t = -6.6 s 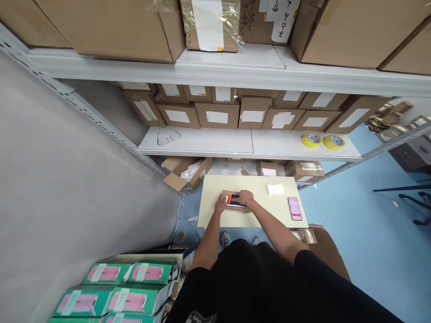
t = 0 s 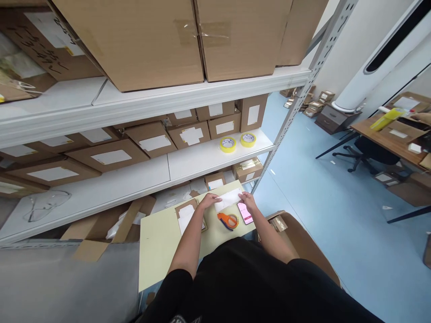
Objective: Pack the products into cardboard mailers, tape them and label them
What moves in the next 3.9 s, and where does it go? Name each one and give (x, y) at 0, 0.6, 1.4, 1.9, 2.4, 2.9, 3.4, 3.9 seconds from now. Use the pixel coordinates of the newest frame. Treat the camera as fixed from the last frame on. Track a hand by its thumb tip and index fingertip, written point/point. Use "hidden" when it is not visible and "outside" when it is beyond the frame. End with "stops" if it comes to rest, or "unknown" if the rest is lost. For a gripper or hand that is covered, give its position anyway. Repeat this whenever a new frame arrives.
white shipping label: (229, 199) (230, 198) (231, 196) (211, 213) (187, 212) (190, 211) (197, 220) (204, 217)
left hand: (222, 200)/(220, 202) (224, 199)/(222, 201) (223, 192)/(221, 188) (211, 218)/(207, 222) (187, 218)/(189, 217) (190, 217)/(191, 216) (198, 218)/(192, 213) (198, 215)/(205, 216)
right hand: (238, 194)/(241, 196) (240, 193)/(242, 195) (239, 197)/(241, 195) (214, 207)/(213, 198) (205, 216)/(204, 217) (207, 216)/(208, 217) stops

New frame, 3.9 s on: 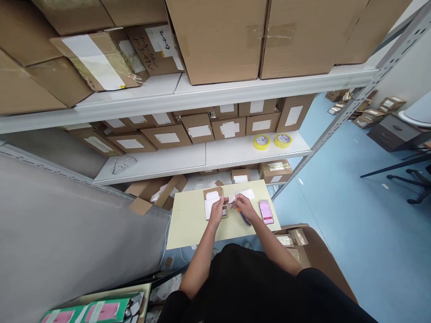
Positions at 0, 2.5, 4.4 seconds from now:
white shipping label: (230, 200) (187, 198) (211, 203)
left hand: (226, 197)/(230, 200) (189, 213)/(187, 209) (205, 206)/(203, 205)

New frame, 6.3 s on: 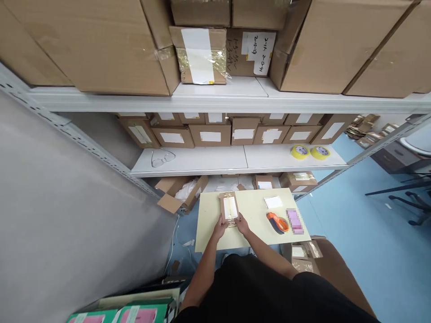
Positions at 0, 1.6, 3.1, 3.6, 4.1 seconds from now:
small cardboard mailer: (229, 208) hidden (311, 259) stops
white shipping label: (230, 208) hidden (310, 258) stops
left hand: (230, 221)/(225, 211) (354, 236)/(346, 222) (256, 210)/(254, 205) (269, 233)/(265, 230) (272, 232)/(268, 229)

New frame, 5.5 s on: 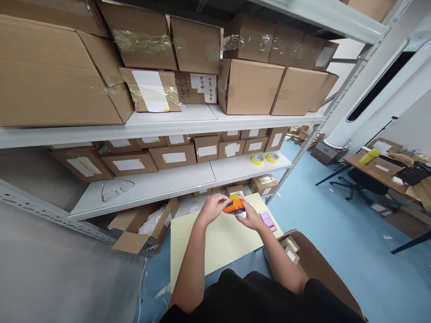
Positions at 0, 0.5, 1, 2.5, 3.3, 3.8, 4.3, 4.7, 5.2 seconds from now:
orange and blue tape dispenser: (234, 206) (237, 205) (242, 189) (244, 167) stops
left hand: (228, 200)/(231, 203) (223, 194)/(227, 196) (228, 196)/(217, 182) (193, 282)/(178, 274) unknown
right hand: (235, 215)/(236, 204) (235, 212)/(236, 203) (245, 194)/(244, 186) (201, 240)/(191, 237) unknown

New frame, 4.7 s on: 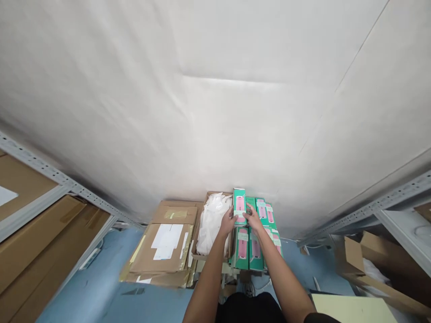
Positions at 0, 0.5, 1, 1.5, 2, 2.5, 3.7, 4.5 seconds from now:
green and pink product box: (240, 205) (272, 218) outside outside outside outside outside outside
left hand: (240, 215)/(237, 204) (264, 231)/(263, 215) outside/(383, 314) outside outside outside outside outside
right hand: (242, 212)/(243, 203) (271, 234)/(278, 219) outside outside outside outside outside outside

